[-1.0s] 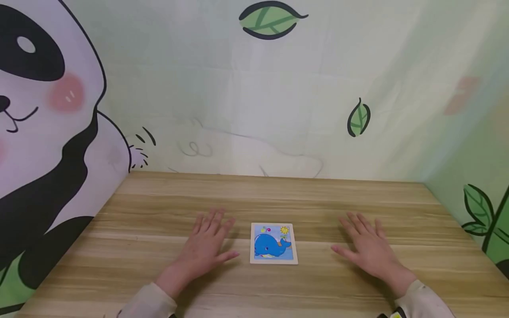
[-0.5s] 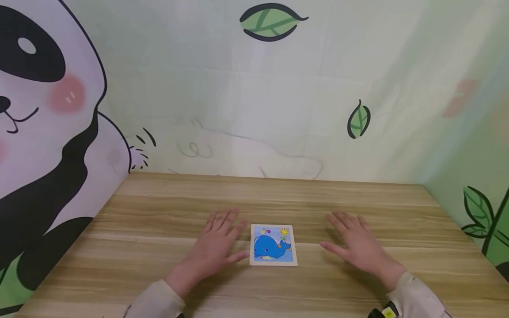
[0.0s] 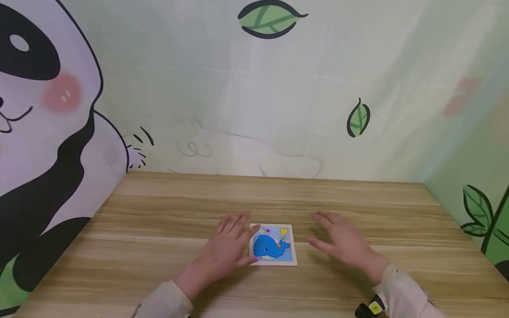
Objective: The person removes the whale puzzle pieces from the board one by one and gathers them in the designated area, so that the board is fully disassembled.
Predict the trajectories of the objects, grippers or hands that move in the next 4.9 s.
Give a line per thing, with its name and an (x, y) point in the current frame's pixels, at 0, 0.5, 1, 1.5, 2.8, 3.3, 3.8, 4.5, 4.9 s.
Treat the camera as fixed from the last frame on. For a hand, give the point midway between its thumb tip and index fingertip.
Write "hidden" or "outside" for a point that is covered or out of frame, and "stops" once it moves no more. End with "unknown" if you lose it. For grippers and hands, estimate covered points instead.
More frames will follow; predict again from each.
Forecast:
left hand: (256, 235) (266, 244) (273, 254) (273, 258) stops
right hand: (302, 221) (292, 222) (283, 223) (272, 224) (260, 225) stops

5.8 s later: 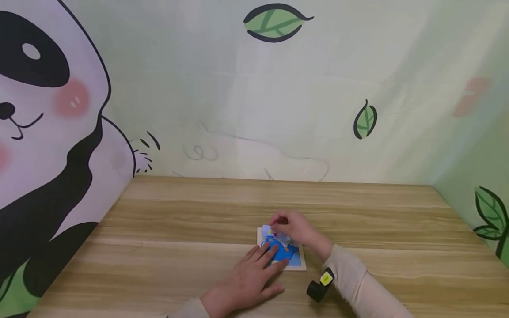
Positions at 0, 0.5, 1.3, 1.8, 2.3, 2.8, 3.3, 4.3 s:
pale blue corner puzzle piece: (268, 231) (279, 225) (301, 227) (311, 234) (314, 236) stops
right hand: (267, 221) (278, 216) (297, 216) (305, 221) (308, 225) (308, 226) (307, 222) (294, 216)

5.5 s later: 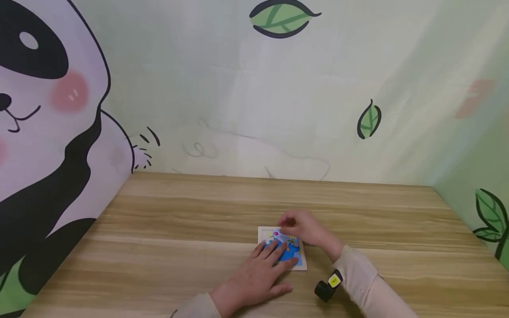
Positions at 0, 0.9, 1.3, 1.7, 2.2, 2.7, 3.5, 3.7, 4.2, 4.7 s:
puzzle piece with pink spot: (279, 234) (279, 233) (279, 234) (279, 234) (280, 234) (283, 232) (291, 223) (295, 222) (306, 221) (317, 228)
right hand: (274, 222) (269, 229) (270, 229) (271, 229) (271, 224) (275, 222) (284, 215) (287, 212) (297, 210) (307, 216)

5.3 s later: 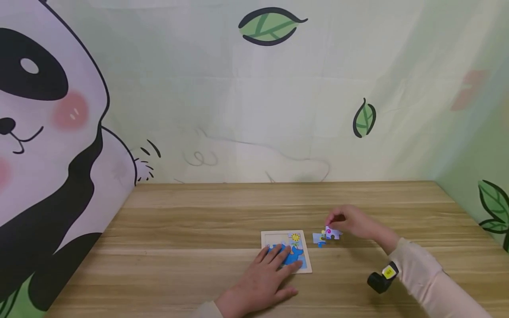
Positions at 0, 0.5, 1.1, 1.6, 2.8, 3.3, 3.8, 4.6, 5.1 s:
right hand: (318, 221) (323, 224) (322, 227) (320, 227) (316, 220) (309, 218) (300, 220) (287, 225) (285, 228)

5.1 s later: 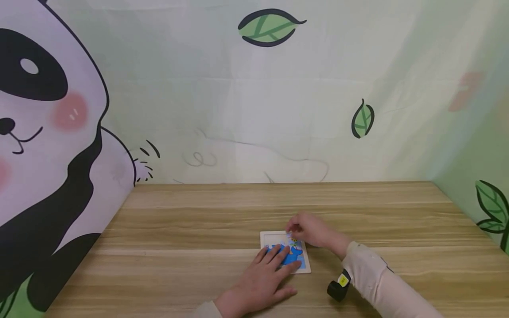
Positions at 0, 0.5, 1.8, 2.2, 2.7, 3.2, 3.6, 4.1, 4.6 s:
puzzle piece with yellow sun: (295, 240) (296, 241) (294, 237) (295, 237) (297, 233) (308, 231) (316, 231) (326, 232) (337, 235)
right hand: (284, 228) (284, 229) (283, 227) (285, 226) (288, 221) (296, 220) (305, 219) (314, 221) (323, 223)

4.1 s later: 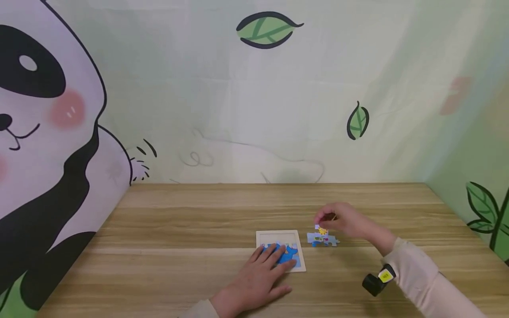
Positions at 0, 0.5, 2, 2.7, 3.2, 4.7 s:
puzzle piece with yellow sun: (321, 231) (332, 234) (347, 240) (347, 241) (346, 241) hidden
right hand: (310, 221) (319, 223) (332, 229) (330, 228) (327, 225) (295, 231)

